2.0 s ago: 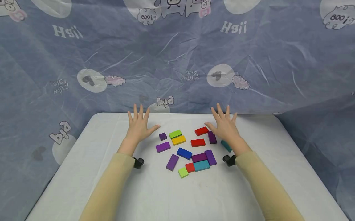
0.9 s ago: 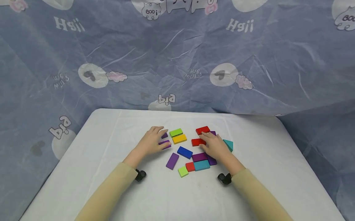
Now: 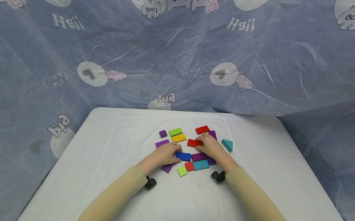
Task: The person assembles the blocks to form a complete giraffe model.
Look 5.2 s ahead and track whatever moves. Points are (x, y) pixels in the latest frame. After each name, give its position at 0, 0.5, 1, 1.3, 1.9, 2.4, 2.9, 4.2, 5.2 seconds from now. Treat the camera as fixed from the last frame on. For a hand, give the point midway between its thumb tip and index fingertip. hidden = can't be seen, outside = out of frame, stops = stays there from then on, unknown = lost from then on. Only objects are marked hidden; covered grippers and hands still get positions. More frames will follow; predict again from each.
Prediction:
red rectangular block: (194, 144) (185, 149) (183, 151) (182, 151) (182, 153) stops
teal rectangular block: (201, 165) (201, 165) (201, 165) (201, 165) (201, 165) (201, 165) (199, 168) (198, 148) (197, 155)
right hand: (199, 144) (189, 149) (188, 152) (188, 152) (206, 156) (203, 162) (202, 168) (203, 152) (199, 160)

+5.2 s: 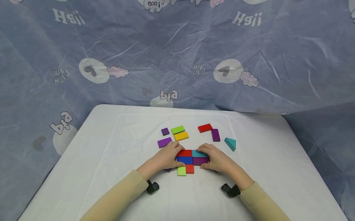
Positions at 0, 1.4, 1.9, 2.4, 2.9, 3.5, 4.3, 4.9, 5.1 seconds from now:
blue rectangular block: (185, 160) (186, 170) stops
red rectangular block: (185, 153) (186, 161) stops
teal rectangular block: (200, 154) (201, 163) stops
dark magenta rectangular block: (200, 161) (202, 171) stops
lime green square block: (181, 171) (181, 171) (181, 171) (181, 171) (181, 171) (181, 171) (181, 171) (195, 185) (194, 185)
purple rectangular block: (168, 170) hidden hidden (170, 164) (168, 174) (177, 186) (182, 183) stops
left hand: (189, 159) (190, 167) (190, 168) (177, 161) (172, 175) (181, 190) (186, 187) (196, 185) (198, 186)
right hand: (202, 159) (204, 168) stops

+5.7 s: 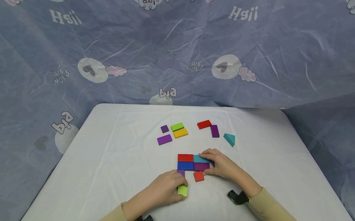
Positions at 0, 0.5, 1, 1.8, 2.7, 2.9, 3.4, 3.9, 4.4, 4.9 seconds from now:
purple rectangular block: hidden hidden hidden hidden (216, 163) (218, 166) (215, 183) (211, 183) (208, 180) (208, 180)
left hand: (190, 193) (186, 198) (187, 197) (187, 161) stops

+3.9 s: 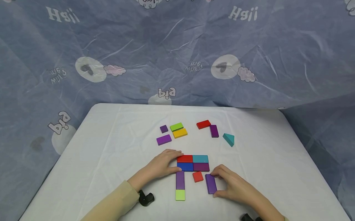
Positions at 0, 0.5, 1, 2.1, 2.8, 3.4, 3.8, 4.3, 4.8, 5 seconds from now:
red square block: (198, 177) (198, 177) (198, 177) (210, 196) stops
right hand: (215, 187) (213, 184) (205, 180) (209, 199) (213, 200) (212, 181) (208, 160) (207, 161) (210, 153) (215, 138)

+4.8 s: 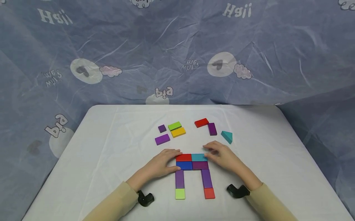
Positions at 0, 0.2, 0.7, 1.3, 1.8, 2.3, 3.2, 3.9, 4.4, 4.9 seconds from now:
dark magenta rectangular block: (212, 129) (212, 129) (212, 130) (214, 149) (213, 155) (211, 154) stops
red rectangular block: (201, 123) (201, 123) (201, 123) (201, 123) (201, 123) (201, 123) (201, 123) (201, 123) (202, 124) (204, 130)
right hand: (208, 151) (213, 136) (214, 130) (215, 150) (215, 156) (214, 155) (213, 156) (207, 126) (206, 124) (209, 132)

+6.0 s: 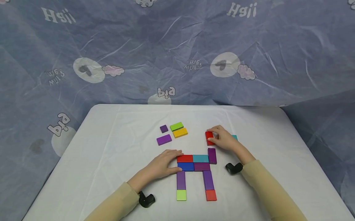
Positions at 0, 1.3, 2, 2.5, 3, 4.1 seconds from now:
yellow rectangular block: (180, 133) (180, 133) (180, 133) (180, 133) (180, 137) (211, 127)
right hand: (212, 135) (214, 139) (200, 129) (186, 133) (183, 138) (215, 123)

